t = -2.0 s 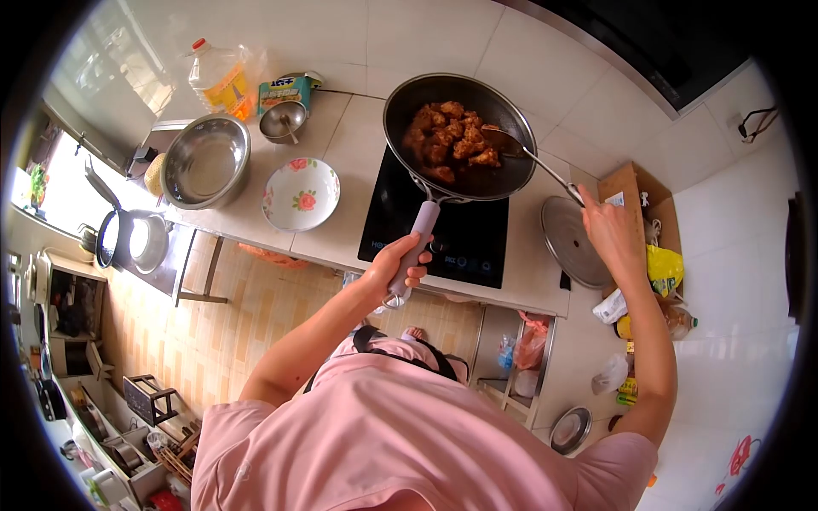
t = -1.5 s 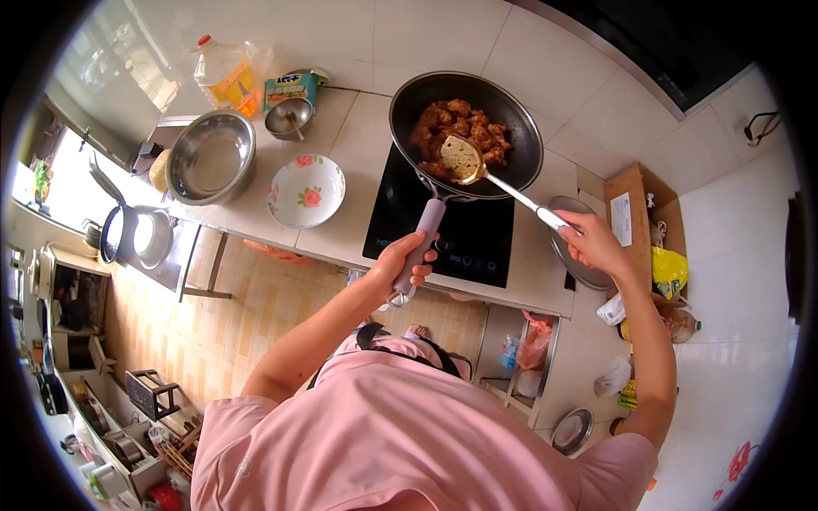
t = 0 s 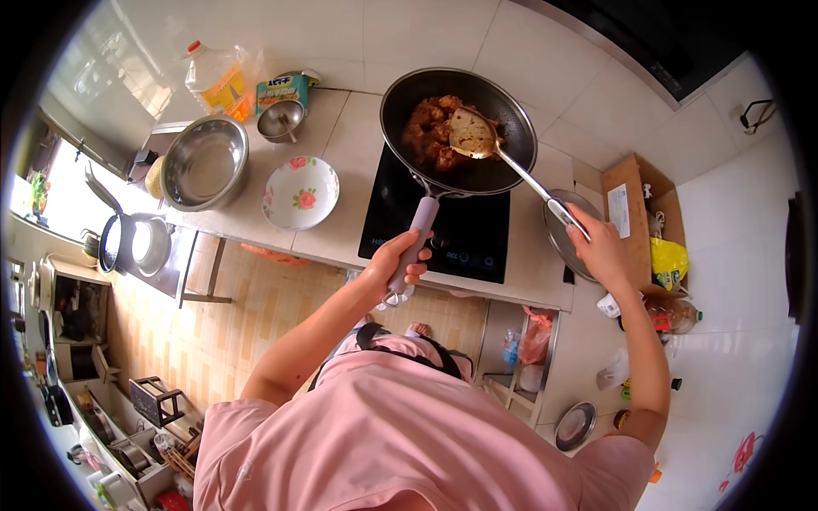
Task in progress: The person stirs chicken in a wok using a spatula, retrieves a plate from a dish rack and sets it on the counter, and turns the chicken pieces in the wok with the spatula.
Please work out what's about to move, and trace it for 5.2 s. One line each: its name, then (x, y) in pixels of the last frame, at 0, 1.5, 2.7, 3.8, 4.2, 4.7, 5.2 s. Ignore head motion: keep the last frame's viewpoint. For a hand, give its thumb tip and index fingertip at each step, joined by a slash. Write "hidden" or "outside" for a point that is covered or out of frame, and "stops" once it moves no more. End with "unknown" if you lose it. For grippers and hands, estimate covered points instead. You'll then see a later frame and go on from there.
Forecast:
metal spatula: (514, 166) (533, 153) (508, 184) (526, 155) (517, 183) (527, 153) (526, 160)
left hand: (415, 228)/(431, 235) (412, 226)/(429, 234) (398, 219)/(418, 230) stops
right hand: (572, 227)/(569, 205) (586, 204)/(583, 179) (581, 225)/(566, 200) (576, 200)/(574, 181) (563, 210)/(556, 213) (567, 210)/(568, 193) (579, 219)/(578, 197)

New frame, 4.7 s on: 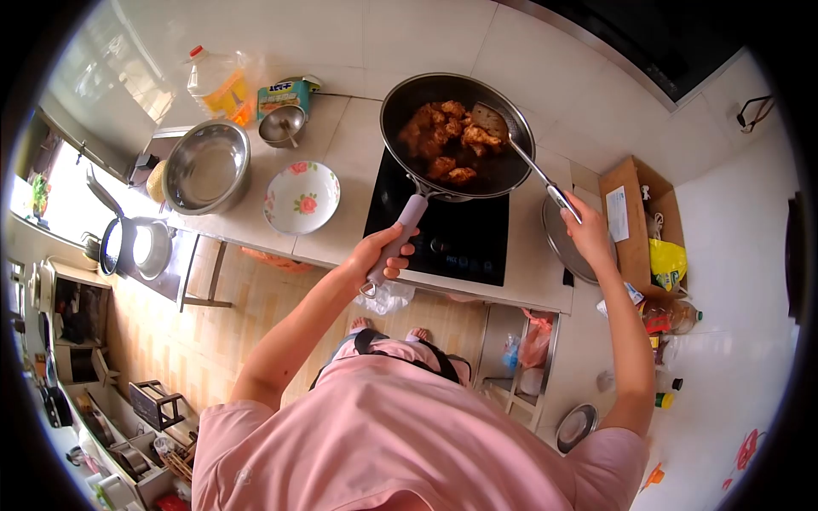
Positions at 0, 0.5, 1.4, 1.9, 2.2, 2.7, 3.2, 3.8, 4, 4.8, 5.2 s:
metal spatula: (524, 156) (523, 162) (510, 183) (506, 163) (521, 136) (517, 160) (534, 143) (532, 148) (506, 128) (513, 156) (508, 161)
right hand: (565, 212)/(565, 194) (576, 220)/(575, 198) (574, 221)/(559, 196) (570, 219)/(560, 188) (580, 193)/(575, 170) (564, 186)/(556, 186) (581, 189)/(579, 178) (587, 193)/(583, 176) (560, 179)/(558, 160) (571, 188)/(563, 180) (557, 197)/(549, 192)

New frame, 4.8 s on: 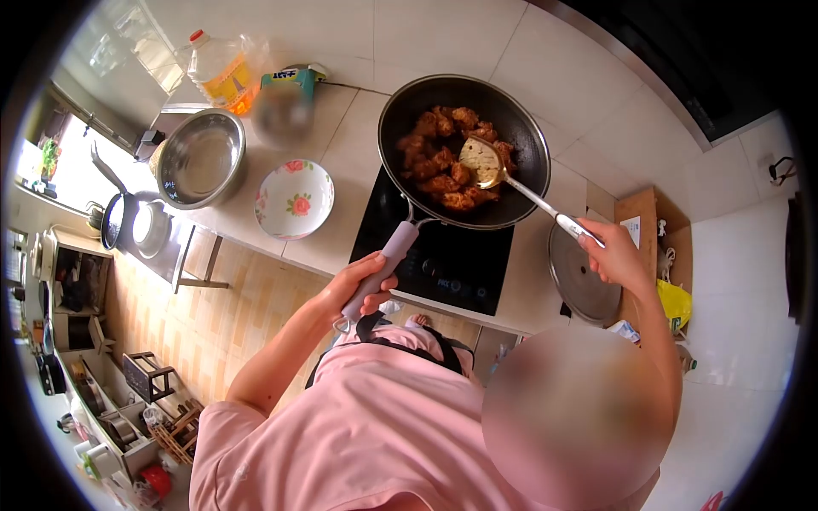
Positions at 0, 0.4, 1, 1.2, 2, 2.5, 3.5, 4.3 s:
metal spatula: (523, 190) (516, 192) (530, 172) (509, 168) (523, 186) (519, 168) (471, 177) (499, 136)
right hand: (582, 238)/(575, 226) (565, 243)/(558, 233) (581, 233)/(581, 213) (559, 226)/(557, 209) (563, 244)/(566, 219) (581, 235)/(580, 208) (513, 211)/(508, 221) (541, 197)/(541, 184)

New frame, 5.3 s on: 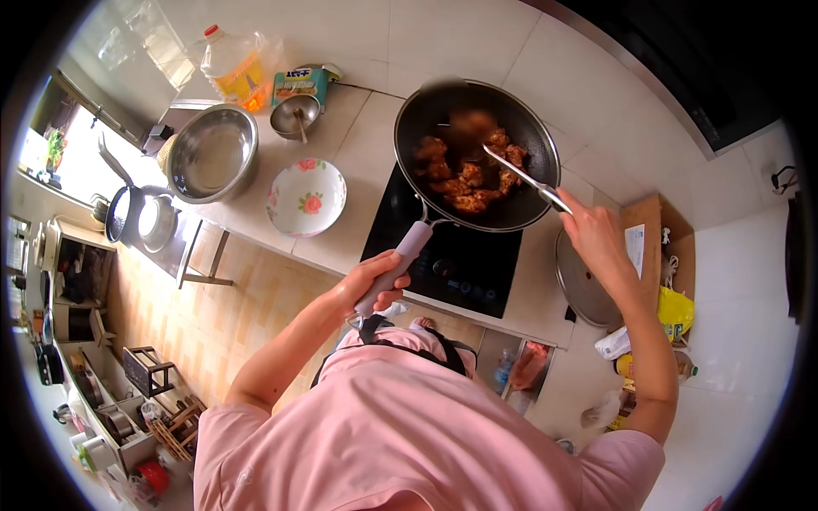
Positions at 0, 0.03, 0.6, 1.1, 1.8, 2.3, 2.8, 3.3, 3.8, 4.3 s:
metal spatula: (514, 169) (516, 169) (514, 138) (515, 156) (513, 162) (504, 139) (538, 134) (527, 134) (512, 145) (536, 145)
right hand: (565, 214)/(563, 189) (571, 216)/(569, 190) (558, 196)/(558, 172) (556, 203)/(556, 181) (553, 213)/(544, 207) (550, 196)/(551, 173) (579, 190)/(581, 172) (574, 189)/(571, 169) (560, 212)/(559, 184) (574, 209)/(577, 189)

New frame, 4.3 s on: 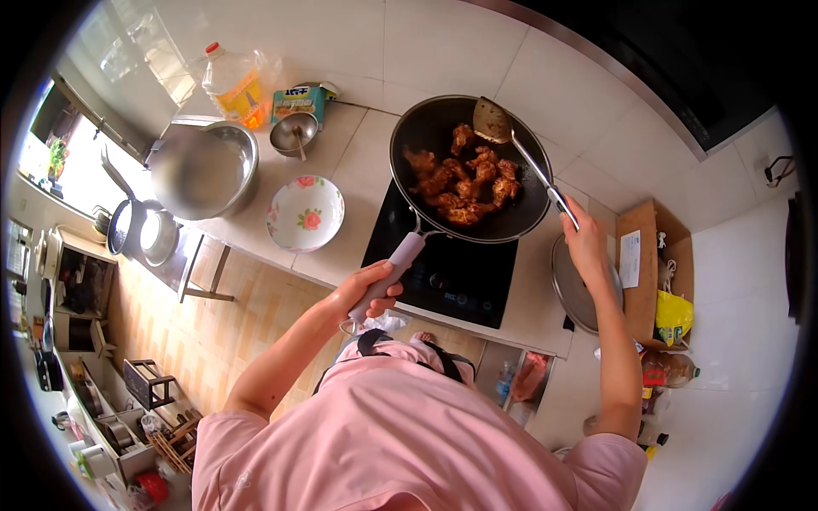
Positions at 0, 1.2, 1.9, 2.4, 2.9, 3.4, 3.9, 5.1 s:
metal spatula: (525, 156) (501, 154) (502, 143) (508, 154) (493, 160) (495, 149) (499, 153) (540, 226)
right hand: (564, 216)/(567, 198) (553, 194)/(542, 191) (563, 191)/(559, 165) (565, 185)/(552, 163) (543, 199)/(541, 177) (541, 192)/(540, 172) (566, 192)/(542, 168) (613, 291)/(610, 262)

